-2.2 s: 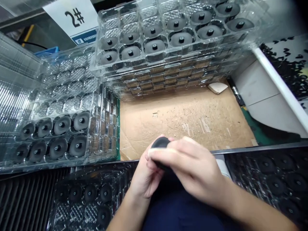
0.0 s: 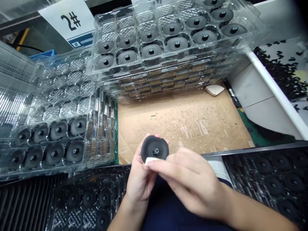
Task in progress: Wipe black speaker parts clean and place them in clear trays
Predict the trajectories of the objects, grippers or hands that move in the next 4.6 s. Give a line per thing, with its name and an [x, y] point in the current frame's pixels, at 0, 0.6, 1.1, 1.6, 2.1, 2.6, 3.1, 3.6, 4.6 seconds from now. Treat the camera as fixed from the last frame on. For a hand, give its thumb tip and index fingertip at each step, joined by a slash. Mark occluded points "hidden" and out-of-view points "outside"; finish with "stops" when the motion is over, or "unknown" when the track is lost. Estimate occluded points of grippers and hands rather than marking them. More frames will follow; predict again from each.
black speaker part: [155, 151] [155, 144] [160, 157] [159, 155] [156, 162] [166, 163] [103, 208] [90, 217] [90, 217]
white triangular sponge: [151, 161] [148, 156] [175, 161] [143, 171] [170, 128] stops
left hand: [156, 157]/[148, 137] [153, 156]/[148, 139] [165, 168]/[156, 142] [164, 159]/[168, 152] [130, 161]/[154, 146] [169, 183]/[139, 148] [94, 220]/[96, 214] outside [151, 133]/[155, 129]
right hand: [169, 170]/[152, 164] [161, 163]/[149, 153] [179, 160]/[167, 158] [159, 165]/[141, 163] [177, 134]/[170, 128] [179, 168]/[169, 160] [158, 223]/[153, 217] [164, 228]/[158, 220] [267, 20]/[271, 8]

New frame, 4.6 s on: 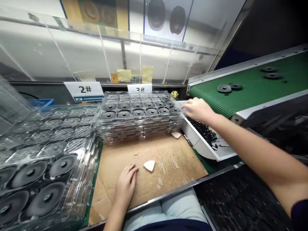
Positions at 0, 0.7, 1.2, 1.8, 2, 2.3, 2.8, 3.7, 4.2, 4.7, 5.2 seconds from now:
black speaker part: [224, 89] [219, 87] [156, 179] [133, 187] [128, 185] [126, 183] [130, 181] [138, 171] [141, 177] [149, 185] hidden
white triangular sponge: [150, 166] [150, 166] [150, 166] [150, 166] [147, 165] [145, 157] [144, 150] [134, 176] [145, 182] [146, 166] [153, 160]
left hand: [135, 171]/[138, 168] [134, 170]/[136, 166] [151, 187]/[152, 168] [127, 192]/[131, 179] [119, 190]/[126, 178] [117, 187]/[123, 179] [121, 182]/[121, 177] [138, 178]/[137, 170] [146, 178]/[141, 169] [138, 178]/[142, 171] unknown
right hand: [182, 112]/[182, 109] [219, 74]/[219, 74] [159, 197]/[151, 164] [151, 175]/[147, 166] [148, 172]/[145, 163] [145, 159]/[145, 155] [144, 153]/[146, 145] [139, 171]/[132, 171] [144, 175]/[136, 177] [158, 166]/[149, 172] [157, 159]/[149, 162]

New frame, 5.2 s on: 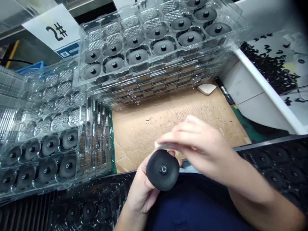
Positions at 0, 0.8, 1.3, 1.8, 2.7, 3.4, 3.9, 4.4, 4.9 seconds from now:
black speaker part: hidden hidden hidden [167, 173] [155, 173] [144, 153] [150, 167] [147, 164] [143, 162]
white triangular sponge: [161, 145] [141, 170] [146, 155] [152, 147] [136, 167] [126, 167] [161, 170] [138, 158] [177, 150]
right hand: [168, 149]/[152, 153] [152, 170]/[137, 173] [153, 162]/[140, 167] [166, 145]/[153, 148] [154, 159]/[142, 162] [147, 170]/[135, 166] [164, 169]/[152, 171] [158, 154]/[144, 158] [176, 153]/[173, 144]

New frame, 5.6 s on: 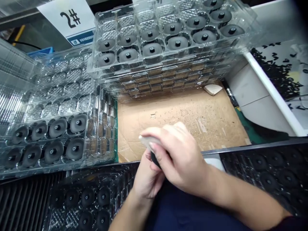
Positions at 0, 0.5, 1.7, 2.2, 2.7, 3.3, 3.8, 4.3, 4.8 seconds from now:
black speaker part: [155, 158] [164, 155] [176, 160] [166, 152] [161, 146] [163, 147] [161, 151] [163, 146] [156, 146]
white triangular sponge: [148, 141] [173, 164] [177, 149] [169, 143] [201, 130] [156, 158] [181, 128] [176, 140] [170, 160]
left hand: [160, 157]/[159, 140] [168, 166]/[162, 136] [168, 160]/[178, 145] [168, 161]/[160, 136] [162, 153]/[155, 131] [169, 158]/[163, 135] [151, 159]/[158, 134] [166, 162]/[153, 135] [167, 165]/[145, 136]
right hand: [160, 155]/[147, 149] [181, 164]/[165, 162] [183, 149]/[166, 156] [184, 152]/[166, 144] [202, 128]/[194, 120] [172, 159]/[156, 154] [181, 130]/[173, 126] [179, 139]/[169, 131] [173, 154]/[161, 149]

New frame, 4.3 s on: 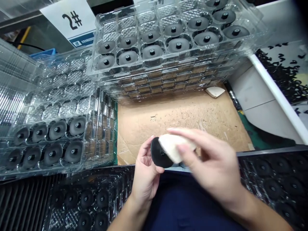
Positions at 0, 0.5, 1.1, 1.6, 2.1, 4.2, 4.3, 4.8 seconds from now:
black speaker part: [161, 152] [153, 152] [151, 159] [159, 167] [169, 177] [160, 169] [157, 171] [165, 171]
white triangular sponge: [174, 146] [168, 168] [160, 177] [164, 167] [169, 156] [151, 152] [170, 135] [189, 145]
left hand: [163, 170]/[151, 139] [164, 173]/[142, 141] [159, 167]/[149, 142] unknown
right hand: [177, 145]/[167, 136] [171, 161]/[159, 156] [155, 170]/[143, 169] [180, 164]/[164, 162] [177, 158]/[158, 154] [173, 151]/[155, 152] [177, 141]/[162, 139] [189, 149]/[179, 141]

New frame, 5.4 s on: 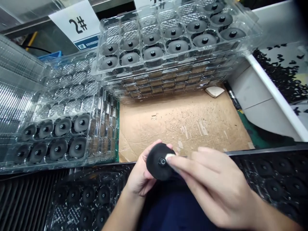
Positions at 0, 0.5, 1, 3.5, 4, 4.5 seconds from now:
black speaker part: [161, 162] [161, 153] [159, 156] [147, 151] [165, 156] [165, 166]
white triangular sponge: [171, 160] [186, 146] [157, 165] [150, 168] [162, 137] [160, 136]
left hand: [157, 174]/[163, 141] [158, 171]/[154, 136] [161, 165]/[160, 140] [150, 161]/[146, 138] [164, 161]/[163, 140] [156, 170]/[173, 149]
right hand: [182, 173]/[163, 166] [186, 153]/[174, 138] [168, 166]/[152, 161] [145, 163]/[134, 162] [177, 149]/[162, 145] [169, 138]/[156, 133]

